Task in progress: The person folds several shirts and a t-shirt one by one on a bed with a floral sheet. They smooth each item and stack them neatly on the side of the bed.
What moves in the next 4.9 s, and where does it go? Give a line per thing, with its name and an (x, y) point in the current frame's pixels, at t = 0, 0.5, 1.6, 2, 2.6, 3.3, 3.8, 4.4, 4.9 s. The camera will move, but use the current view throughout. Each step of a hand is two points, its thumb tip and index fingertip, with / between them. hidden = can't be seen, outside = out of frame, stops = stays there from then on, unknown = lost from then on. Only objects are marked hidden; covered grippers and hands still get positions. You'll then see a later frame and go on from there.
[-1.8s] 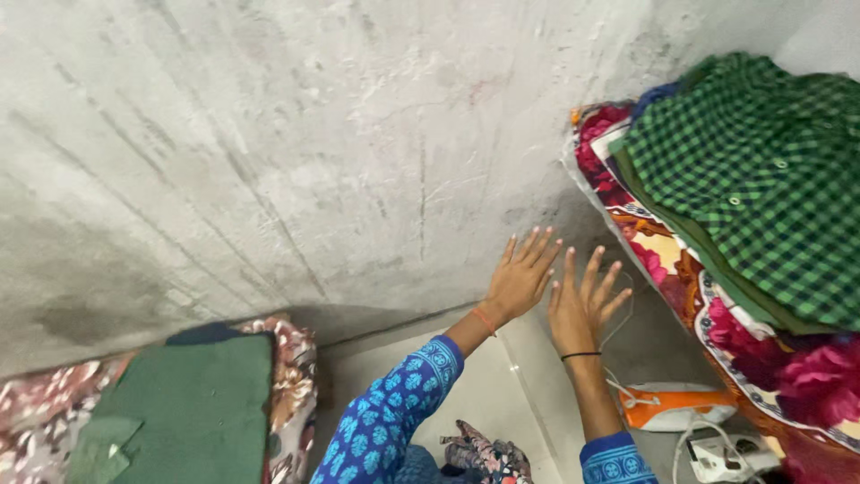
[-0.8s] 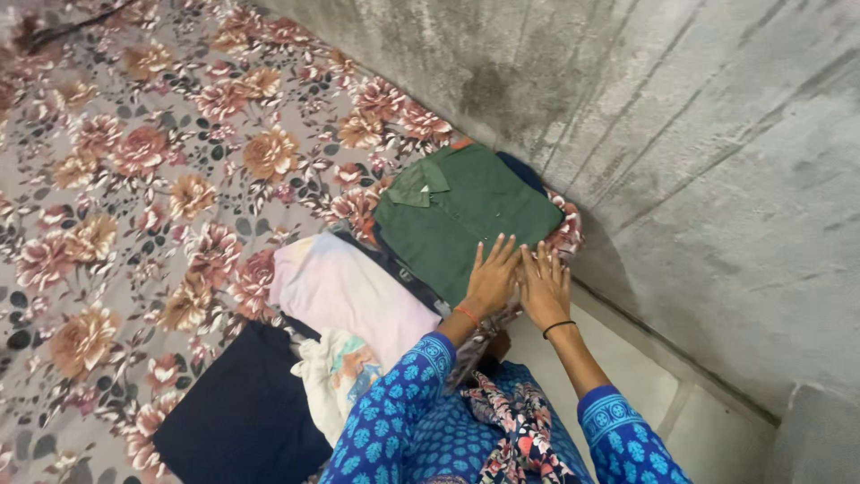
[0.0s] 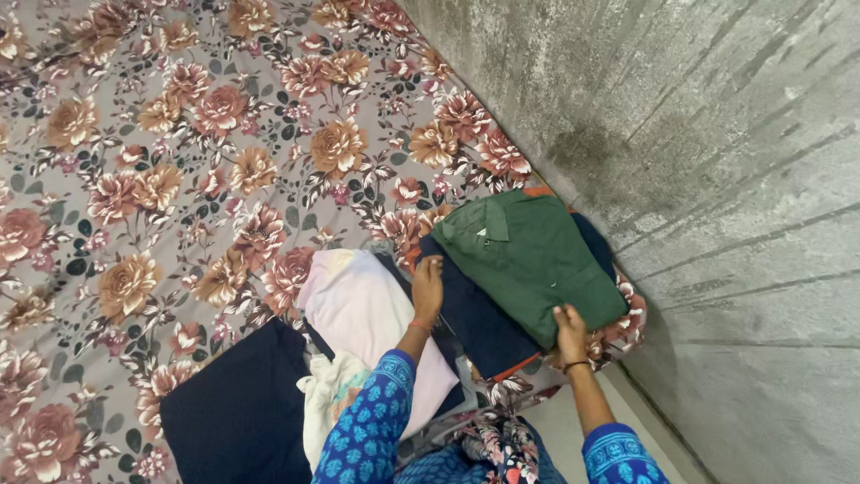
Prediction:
plain green collared shirt: (531, 266) (511, 271) (500, 274) (517, 283) (627, 314) outside outside hidden outside
left hand: (435, 262)/(442, 261) (417, 279)/(448, 275) (455, 279)/(453, 278) (466, 272)/(466, 266) (568, 277)/(570, 267) (791, 422)/(797, 415) outside unknown
right hand: (550, 301)/(552, 296) (525, 318)/(522, 305) (547, 253)/(552, 242) (576, 267)/(578, 252) (702, 343)/(707, 339) outside outside unknown

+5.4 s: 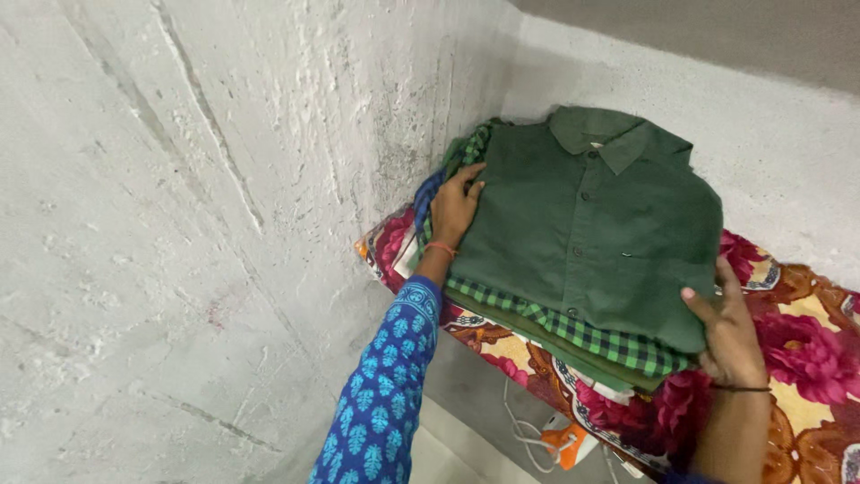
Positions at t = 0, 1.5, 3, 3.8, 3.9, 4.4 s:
left hand: (483, 183)/(481, 161) (464, 194)/(467, 184) (504, 237)/(486, 208) (488, 290)/(472, 257) (482, 320)/(463, 286) (372, 473)/(343, 446)
right hand: (684, 288)/(709, 252) (565, 301)/(561, 277) (557, 247)/(589, 216) (555, 309)/(577, 278) (538, 334)/(568, 300) (396, 476)/(384, 435)

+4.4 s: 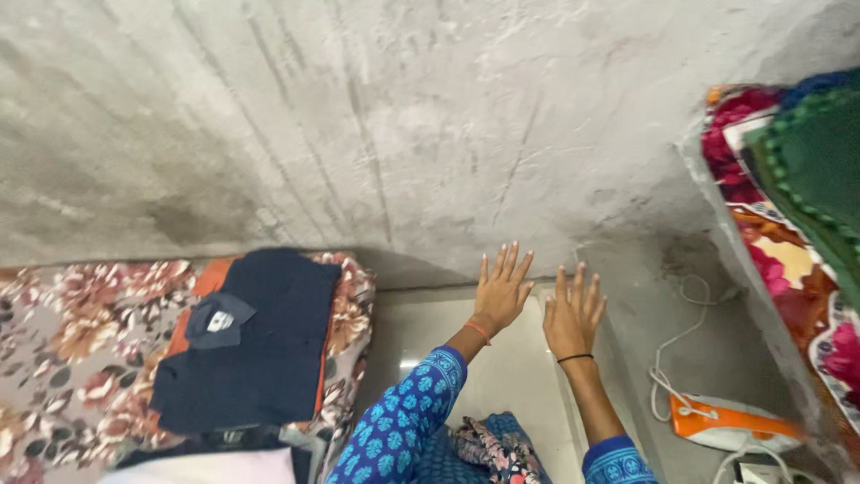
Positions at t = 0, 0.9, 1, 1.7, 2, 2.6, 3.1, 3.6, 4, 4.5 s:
navy collared shirt: (255, 347) (255, 347) (255, 347) (262, 352) (263, 353) (248, 359) (258, 360) (293, 333) (382, 289) (529, 274)
left hand: (532, 286)/(530, 252) (299, 389)/(268, 396) (287, 393)/(255, 408) (263, 407)/(228, 436) (268, 413)/(255, 428) (251, 407)/(228, 429) (246, 402)/(240, 402) (262, 369)/(252, 357) (334, 308)/(332, 293) (467, 264)/(469, 250)
right hand: (547, 300)/(563, 269) (347, 398)/(338, 379) (348, 403)/(339, 383) (335, 323)/(349, 298) (337, 297)/(347, 261) (304, 311)/(312, 279) (305, 306)/(305, 280) (337, 267)/(330, 246) (434, 237)/(428, 216) (610, 246)/(612, 220)

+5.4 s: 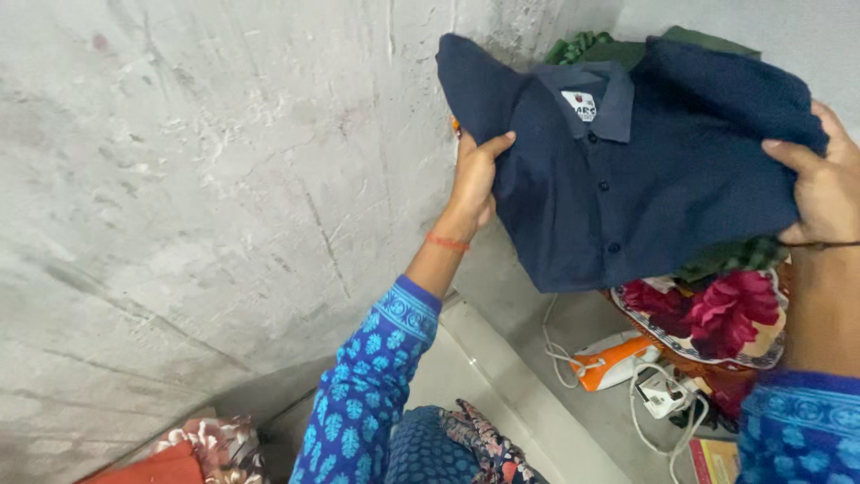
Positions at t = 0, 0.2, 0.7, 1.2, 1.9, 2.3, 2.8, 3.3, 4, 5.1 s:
navy collared shirt: (632, 164) (700, 97) (651, 158) (656, 173) (663, 165) (648, 166) (648, 166) (648, 154) (656, 136) (656, 136)
left hand: (511, 135)/(506, 109) (584, 34)/(580, 9) (551, 108)/(545, 78) (568, 90)/(562, 74) (586, 66)/(580, 46) (656, 98)/(638, 56) (635, 121)/(622, 88) (716, 237)/(741, 201) (590, 152)/(585, 116) (499, 227)/(489, 194)
right hand: (765, 155)/(778, 104) (843, 99)/(855, 59) (781, 198)/(758, 199) (764, 241)/(821, 230) (792, 175)/(833, 158) (735, 156)/(783, 139) (776, 187)/(789, 173) (741, 250)/(758, 246) (691, 190)/(745, 161) (539, 252)/(566, 221)

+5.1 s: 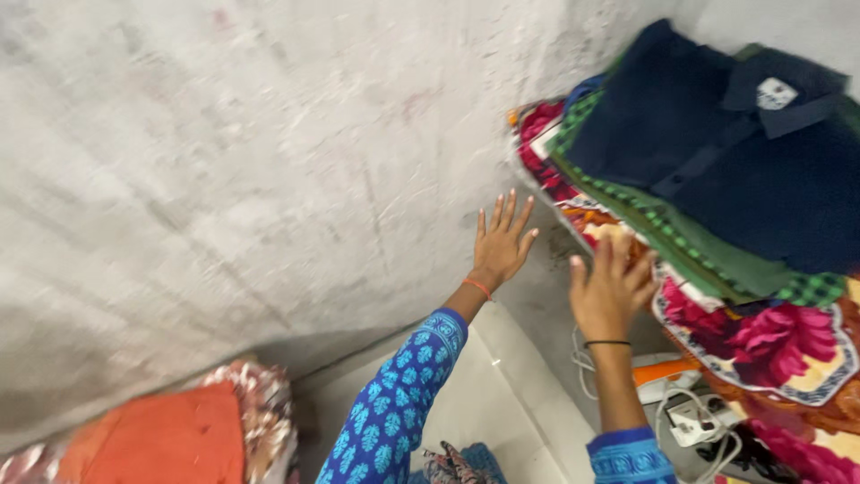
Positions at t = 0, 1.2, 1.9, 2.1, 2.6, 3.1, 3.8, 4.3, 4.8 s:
orange collared shirt: (159, 438) (159, 438) outside outside outside outside (298, 339) (546, 224) (813, 68)
left hand: (536, 232)/(530, 197) outside outside outside outside outside (234, 415)/(266, 370) (399, 242)/(440, 230) outside
right hand: (574, 262)/(608, 234) (253, 454)/(234, 435) (217, 437)/(235, 403) (190, 451)/(193, 414) (222, 417)/(223, 386) (179, 420)/(167, 402) (314, 311)/(302, 275) (649, 197)/(635, 162) outside

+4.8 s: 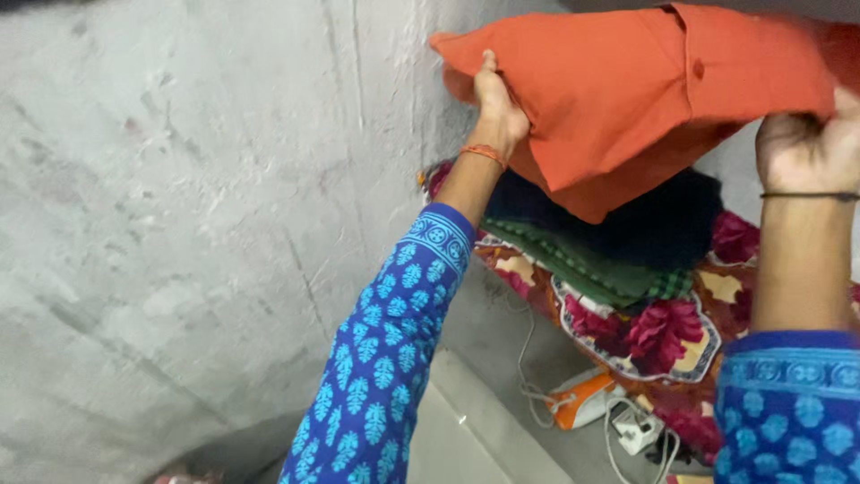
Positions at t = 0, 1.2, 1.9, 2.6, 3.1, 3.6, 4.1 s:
orange collared shirt: (645, 94) (656, 147) (627, 176) (624, 179) (614, 176) (608, 179) (608, 179)
left hand: (486, 49)/(522, 43) (585, 64)/(589, 60) (546, 132)/(545, 94) (548, 154)/(542, 124) (537, 143)/(532, 113) (604, 148)/(593, 114) (568, 179)/(569, 146)
right hand: (826, 87)/(812, 64) (758, 162)/(788, 138) (743, 155)/(742, 149) (718, 222)/(763, 209) (693, 218)/(744, 188) (634, 151)/(670, 138) (619, 173)/(652, 147)

